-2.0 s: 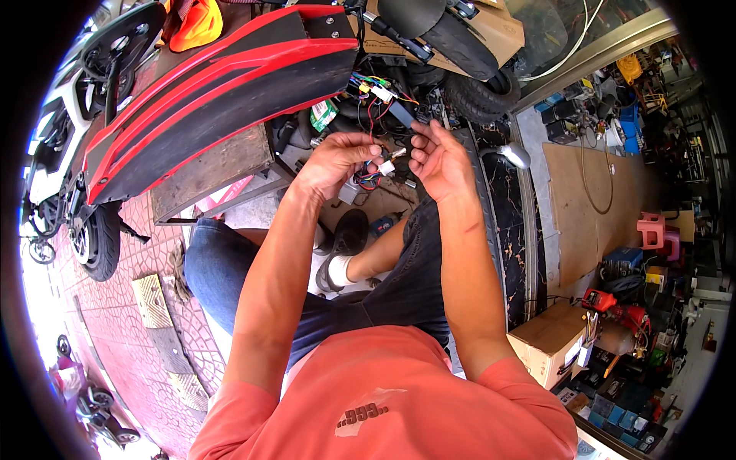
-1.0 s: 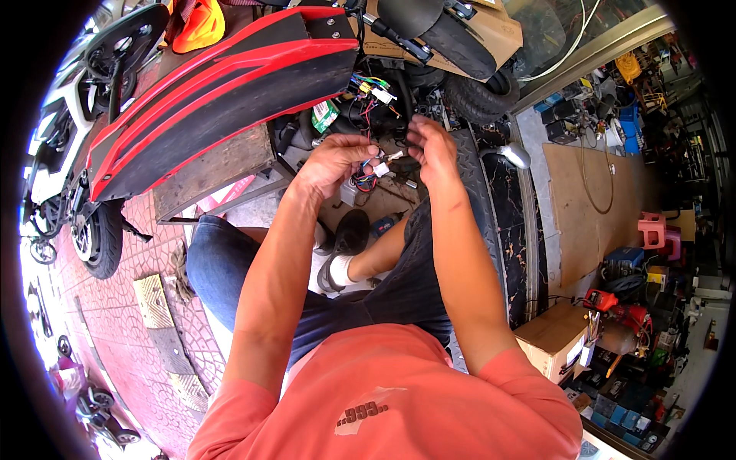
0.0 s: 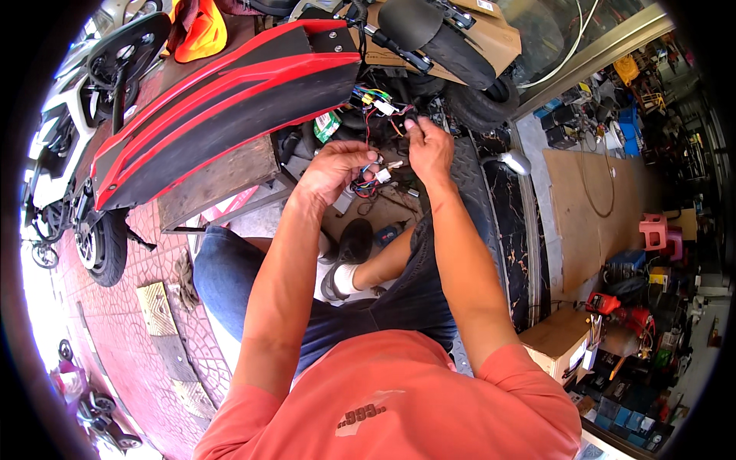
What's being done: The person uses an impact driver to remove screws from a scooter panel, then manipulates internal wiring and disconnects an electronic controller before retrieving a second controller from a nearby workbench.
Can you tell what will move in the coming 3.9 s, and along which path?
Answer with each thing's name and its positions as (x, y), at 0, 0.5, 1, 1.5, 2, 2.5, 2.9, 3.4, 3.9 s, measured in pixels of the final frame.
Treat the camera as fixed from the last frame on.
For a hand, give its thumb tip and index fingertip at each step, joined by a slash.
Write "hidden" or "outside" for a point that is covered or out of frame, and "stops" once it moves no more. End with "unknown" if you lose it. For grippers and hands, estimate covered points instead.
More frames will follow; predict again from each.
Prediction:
black sleeved wiring harness with connector: (411, 117) (435, 131) (441, 133) (440, 134) (435, 131) (439, 134) (452, 133) (450, 131) (411, 120)
right hand: (409, 124)/(410, 123) (440, 128)/(438, 127) (458, 121)/(444, 126) (460, 123)/(440, 124) (444, 131)/(435, 128) (447, 126)/(437, 126) (473, 128)/(455, 130) (467, 128)/(456, 131) (447, 129)/(448, 126)

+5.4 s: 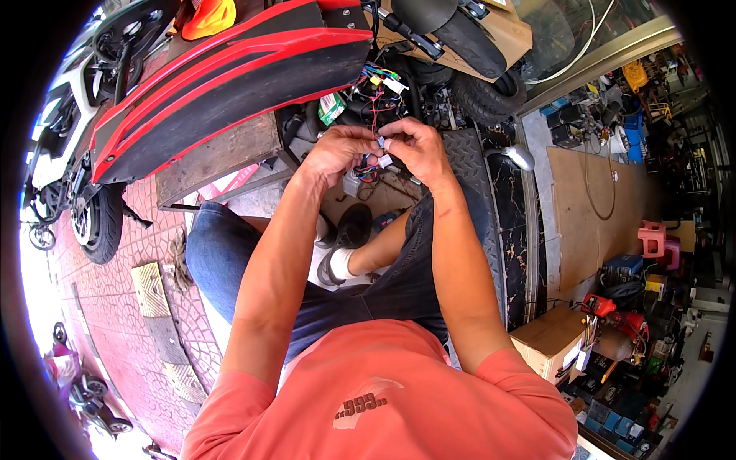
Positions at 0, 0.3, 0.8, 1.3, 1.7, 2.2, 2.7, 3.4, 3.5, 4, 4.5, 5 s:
silver controller box with label and coloured wires: (351, 184) (341, 194) (340, 194) (352, 192) (346, 180) (344, 183) (352, 181) hidden hidden hidden hidden (361, 187)
thin red and black wire with small plug: (375, 121) (374, 123) (374, 123) (376, 121) (389, 112) (397, 111) (390, 115) (389, 110) (388, 111) (395, 110) (402, 107) (406, 105)
left hand: (377, 145)/(379, 141) (377, 147)/(378, 145) (380, 148)/(379, 146) (379, 145)/(380, 142) (379, 146)/(380, 141) (377, 145)/(380, 139) (377, 144)/(383, 132) (373, 146)/(373, 108) (372, 147)/(372, 109) (372, 149)/(372, 119) (376, 147)/(373, 128) (365, 133)/(365, 125)
right hand: (387, 143)/(384, 133) (385, 147)/(384, 138) (385, 146)/(384, 141) (389, 134)/(388, 133) (408, 117)/(404, 122) (425, 116)/(418, 120) (409, 121)/(404, 124) (386, 128)/(379, 130) (382, 129)/(376, 131) (389, 126)/(386, 129) (398, 120)/(394, 123) (415, 113)/(420, 113)

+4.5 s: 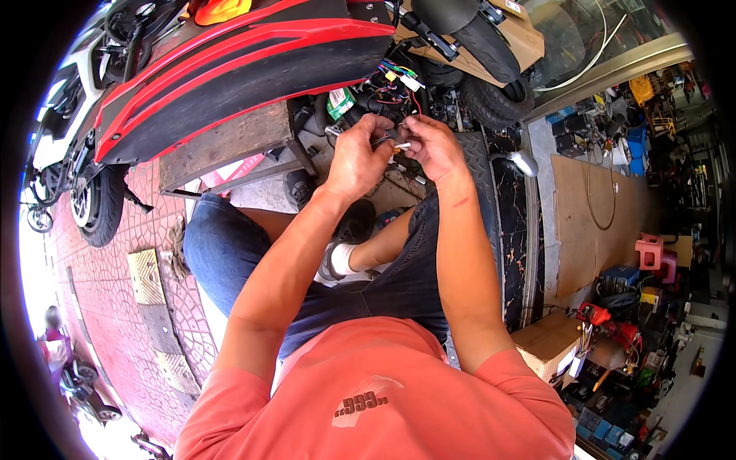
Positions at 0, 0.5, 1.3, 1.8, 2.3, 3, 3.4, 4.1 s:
silver controller box with label and coloured wires: hidden (370, 182) (449, 217) (504, 244) (482, 269) (490, 223) (498, 227) (501, 238)
left hand: (388, 143)/(385, 124) (377, 128)/(377, 120) (511, 199)/(515, 186) (547, 235)/(543, 215) (507, 235)/(506, 240) (503, 190)/(504, 193) (509, 190)/(509, 193) (526, 192)/(522, 208)
right hand: (411, 118)/(406, 121) (427, 112)/(431, 112) (531, 166)/(512, 166) (601, 164)/(589, 165) (508, 186)/(507, 188) (611, 213)/(608, 210) (583, 349)/(584, 350) (560, 356)/(563, 363)

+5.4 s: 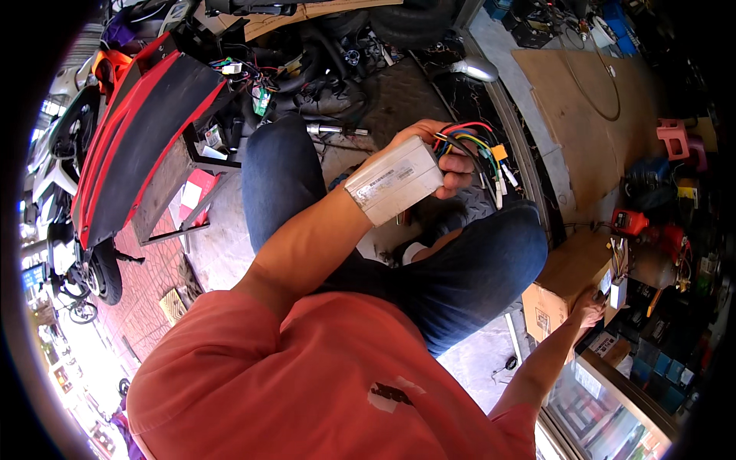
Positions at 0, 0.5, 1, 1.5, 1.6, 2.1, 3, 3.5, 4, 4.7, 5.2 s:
silver controller box with label and coloured wires: (394, 181) (396, 181) (395, 181) (403, 194) (403, 188) (396, 175) (544, 195) (441, 193) (451, 144) hidden hidden
ribbed silver controller box with wires: (618, 293) (618, 293) (618, 293) (618, 293) (618, 293) (619, 280) (579, 212) (476, 193) (485, 167) hidden hidden
long thin black cable: (610, 311) (610, 311) (610, 311) (610, 311) (610, 311) (610, 311) (610, 311) (610, 311) (627, 295) hidden hidden
left hand: (453, 122)/(456, 146) (441, 127)/(466, 149) (447, 119)/(458, 148) (424, 145)/(440, 173) (426, 142)/(444, 168) (418, 141)/(432, 153) (561, 117)/(581, 164) (453, 134)/(504, 163) (434, 109)/(475, 138) unknown
right hand: (597, 287)/(602, 294) (598, 287)/(602, 293) (592, 286)/(598, 294) (590, 287)/(596, 293) (593, 293)/(598, 297) (612, 292)/(630, 283) (598, 198)/(609, 183) (559, 189)/(561, 190) (597, 303)/(602, 315) (502, 42)/(450, 9) unknown

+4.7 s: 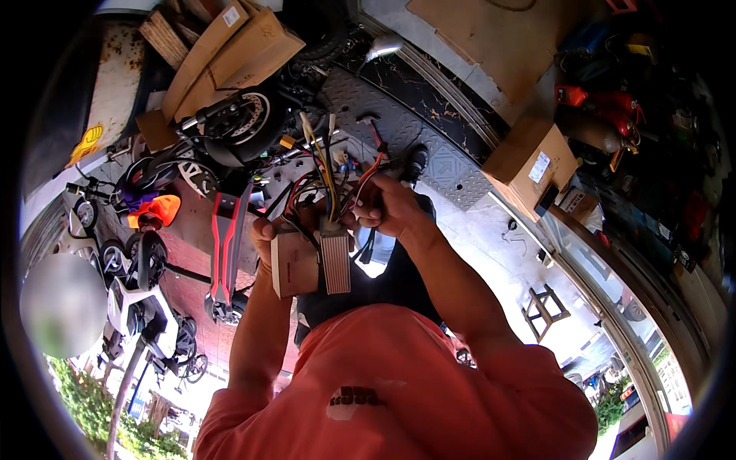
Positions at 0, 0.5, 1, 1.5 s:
silver controller box with label and coloured wires: (294, 263) (222, 326) (185, 346) (176, 314)
ribbed silver controller box with wires: (336, 263) (262, 313) (214, 337) (204, 300)
long thin black cable: (370, 236) (274, 338) (337, 229) (424, 114)
left hand: (264, 230)/(308, 230) (197, 297)/(229, 290) (162, 313)/(186, 316) (148, 283)/(170, 281)
right hand: (373, 169)/(354, 185) (309, 170)/(304, 179) (372, 113)/(377, 119) (485, 39)/(466, 48)

